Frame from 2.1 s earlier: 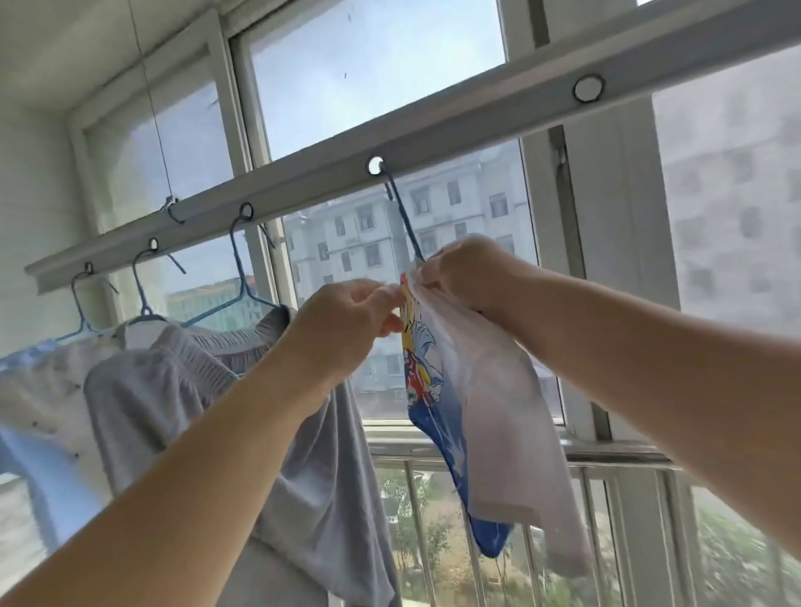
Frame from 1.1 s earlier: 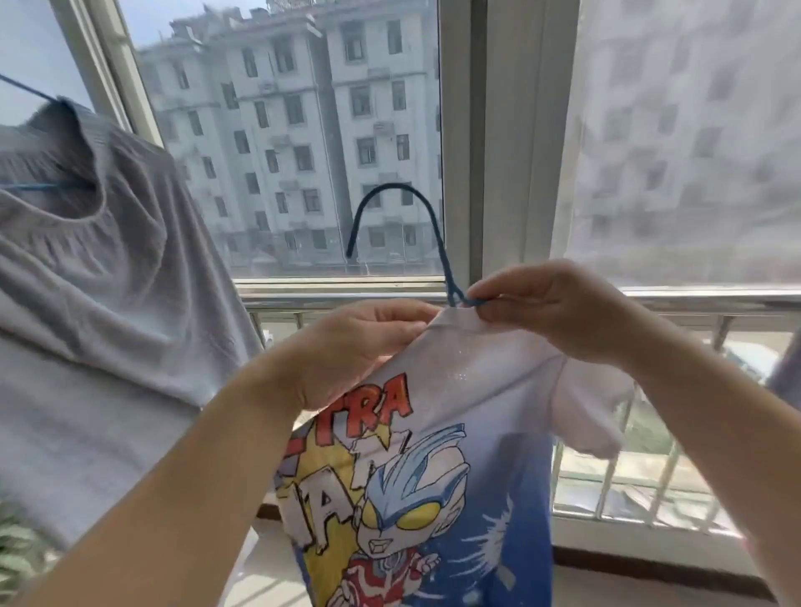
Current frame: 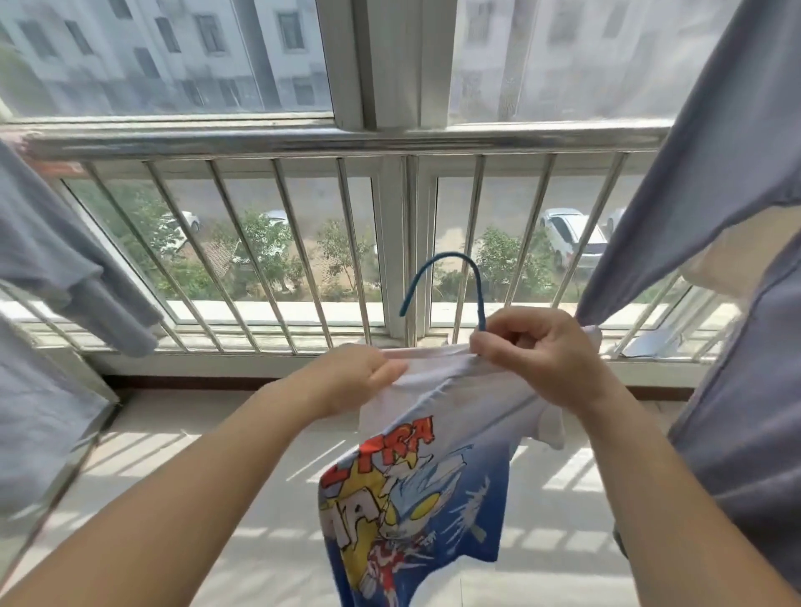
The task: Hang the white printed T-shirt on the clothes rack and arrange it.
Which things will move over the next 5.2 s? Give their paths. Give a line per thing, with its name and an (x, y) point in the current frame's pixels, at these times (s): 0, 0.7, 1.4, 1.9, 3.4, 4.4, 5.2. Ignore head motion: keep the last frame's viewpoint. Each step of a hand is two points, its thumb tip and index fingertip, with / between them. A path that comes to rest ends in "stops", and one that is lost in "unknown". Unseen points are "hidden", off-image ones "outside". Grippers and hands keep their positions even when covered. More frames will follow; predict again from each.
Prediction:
white and blue Ultraman T-shirt: (419, 463) (462, 383) (461, 427) (451, 414) (436, 430) (349, 346) (467, 198)
blue wire hanger: (482, 328) (494, 328) (499, 329) (497, 326) (505, 312) (371, 190) outside
left hand: (405, 365)/(380, 394) (422, 349)/(386, 363) (413, 362)/(381, 369) (391, 314)/(400, 301) (399, 331)/(409, 319) (262, 229)/(271, 214) outside
right hand: (468, 342)/(474, 353) (482, 326)/(487, 325) (485, 331)/(482, 330) (479, 331)/(478, 329) (482, 318)/(485, 313) (470, 221)/(461, 197) outside

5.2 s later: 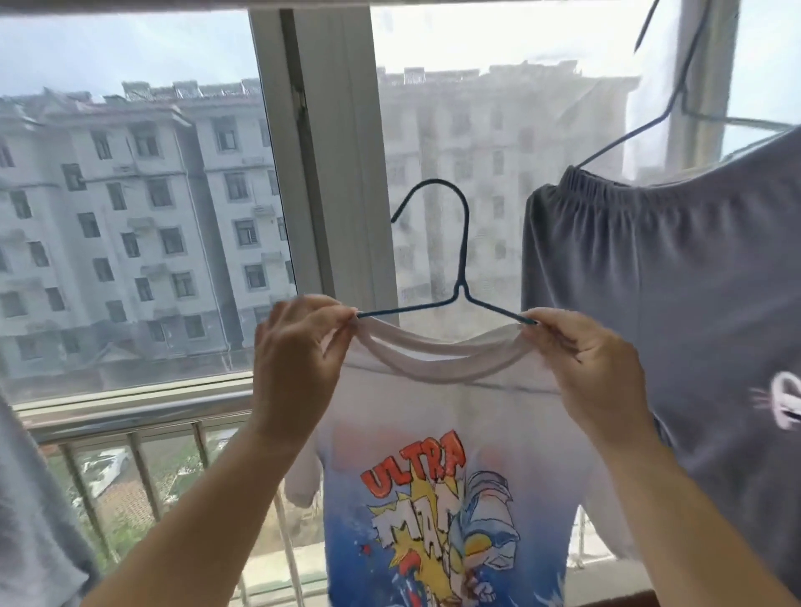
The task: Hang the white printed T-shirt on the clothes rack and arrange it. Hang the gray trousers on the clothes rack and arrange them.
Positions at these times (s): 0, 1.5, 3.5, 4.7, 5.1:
white and blue Ultraman T-shirt: (444, 476) (485, 338) hidden (202, 605) (202, 605)
gray trousers: (35, 526) hidden outside outside outside
blue wire hanger: (462, 288) (485, 91) hidden hidden hidden
left hand: (350, 326)/(348, 308) (364, 169)/(354, 127) outside outside outside
right hand: (525, 326)/(519, 312) (518, 165)/(532, 128) outside (7, 572)/outside outside

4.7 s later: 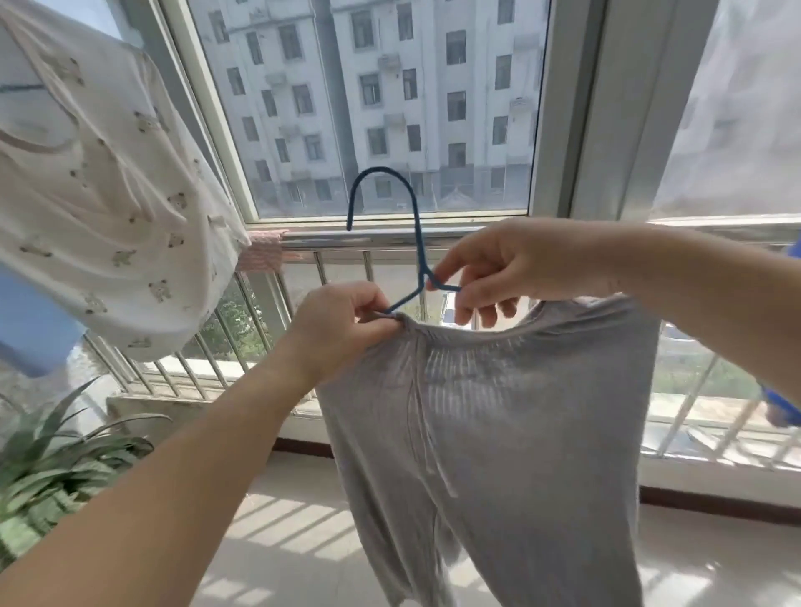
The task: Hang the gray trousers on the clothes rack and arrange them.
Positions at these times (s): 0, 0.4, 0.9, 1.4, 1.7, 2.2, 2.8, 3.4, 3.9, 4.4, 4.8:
gray trousers: (501, 438) (458, 502) (452, 502) (497, 456) (486, 461) (450, 497) (483, 481) (600, 320) outside (786, 58) (728, 103)
blue wire hanger: (423, 275) (471, 346) (502, 359) (494, 362) (516, 315) (508, 319) (529, 274) (706, 14) outside outside outside
left hand: (410, 324)/(399, 323) (467, 384)/(469, 426) (456, 381)/(426, 433) (425, 408)/(381, 396) (425, 424)/(393, 409) (421, 391)/(446, 336) (446, 314)/(451, 314) (552, 111)/(552, 85) outside outside outside
right hand: (454, 306)/(423, 291) (446, 351)/(462, 370) (479, 363)/(482, 377) (480, 372)/(503, 381) (487, 315)/(492, 334) (481, 321)/(487, 340) (502, 267)/(507, 297) (676, 7)/outside outside outside outside

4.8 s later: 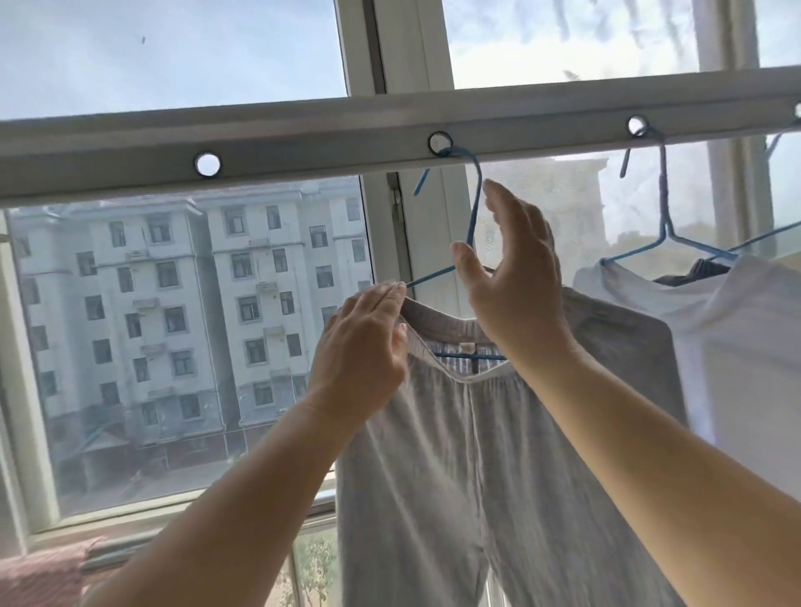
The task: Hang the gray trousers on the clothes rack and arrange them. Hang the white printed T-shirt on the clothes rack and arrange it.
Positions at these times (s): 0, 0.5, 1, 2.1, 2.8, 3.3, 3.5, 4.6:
gray trousers: (501, 469) outside stops
left hand: (401, 320)/(400, 271) (347, 347)/(345, 292) outside outside outside outside outside outside
right hand: (460, 240)/(488, 184) (347, 319)/(349, 260) outside outside outside outside outside outside

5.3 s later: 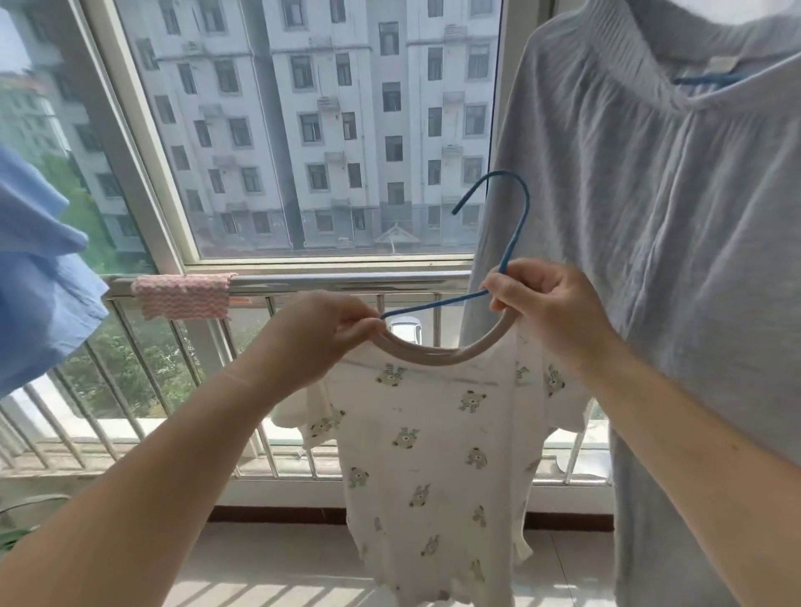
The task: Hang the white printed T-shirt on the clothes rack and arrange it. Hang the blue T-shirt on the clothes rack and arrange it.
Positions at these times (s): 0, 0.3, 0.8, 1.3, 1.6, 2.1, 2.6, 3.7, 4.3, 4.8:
white bear-print T-shirt: (432, 451) (412, 433) (371, 417) (385, 379) (389, 348) (447, 232) (461, 185) (437, 226) (437, 226) hidden
blue Pikachu T-shirt: (44, 275) (44, 275) (44, 275) (44, 275) (44, 275) (44, 275) (44, 275) (44, 275) (44, 275) outside
blue wire hanger: (501, 275) (470, 269) (404, 218) (384, 166) (392, 114) outside outside outside hidden hidden
left hand: (383, 321)/(387, 318) (382, 303)/(385, 302) (334, 249)/(341, 239) (314, 214)/(326, 202) (324, 179)/(330, 153) (379, 39)/outside outside (321, 20)/outside outside outside
right hand: (485, 275)/(481, 291) (457, 269)/(451, 282) (483, 286)/(478, 275) (478, 242)/(472, 223) (499, 187)/(491, 166) outside outside (358, 27)/outside outside outside

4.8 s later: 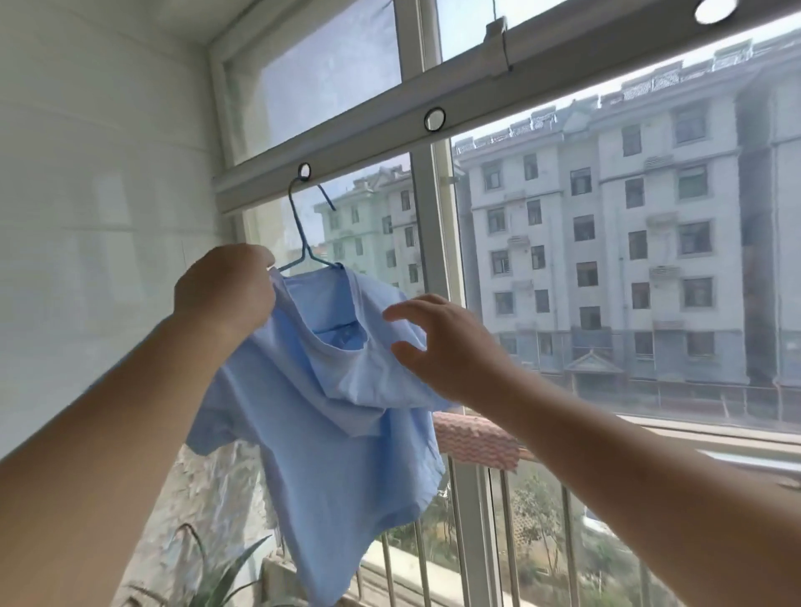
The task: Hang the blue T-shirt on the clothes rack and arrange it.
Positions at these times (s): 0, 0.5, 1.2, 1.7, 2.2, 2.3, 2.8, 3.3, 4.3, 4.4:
blue Pikachu T-shirt: (325, 407) (398, 375) (396, 365) (380, 369) (370, 369) (371, 367) (370, 368) (393, 371) (404, 377) (400, 376)
blue wire hanger: (305, 250) (346, 237) (366, 237) (351, 245) (323, 240) (317, 238) (350, 239) (368, 237) (367, 230) (361, 232)
left hand: (252, 276)/(258, 287) (381, 260)/(394, 266) (354, 248)/(370, 254) (354, 282)/(373, 290) (347, 288)/(353, 293) (348, 290)/(357, 294) (313, 219)/(311, 227) (326, 251)/(321, 257) (337, 256)/(349, 277) (342, 262)/(350, 276)
right hand: (391, 337)/(377, 307) (362, 240)/(373, 268) (411, 254)/(406, 251) (374, 257)/(393, 253) (347, 258)/(366, 249) (342, 257)/(361, 248) (370, 248)/(392, 249) (397, 242)/(406, 245) (385, 235)/(406, 244) (379, 238)/(398, 245)

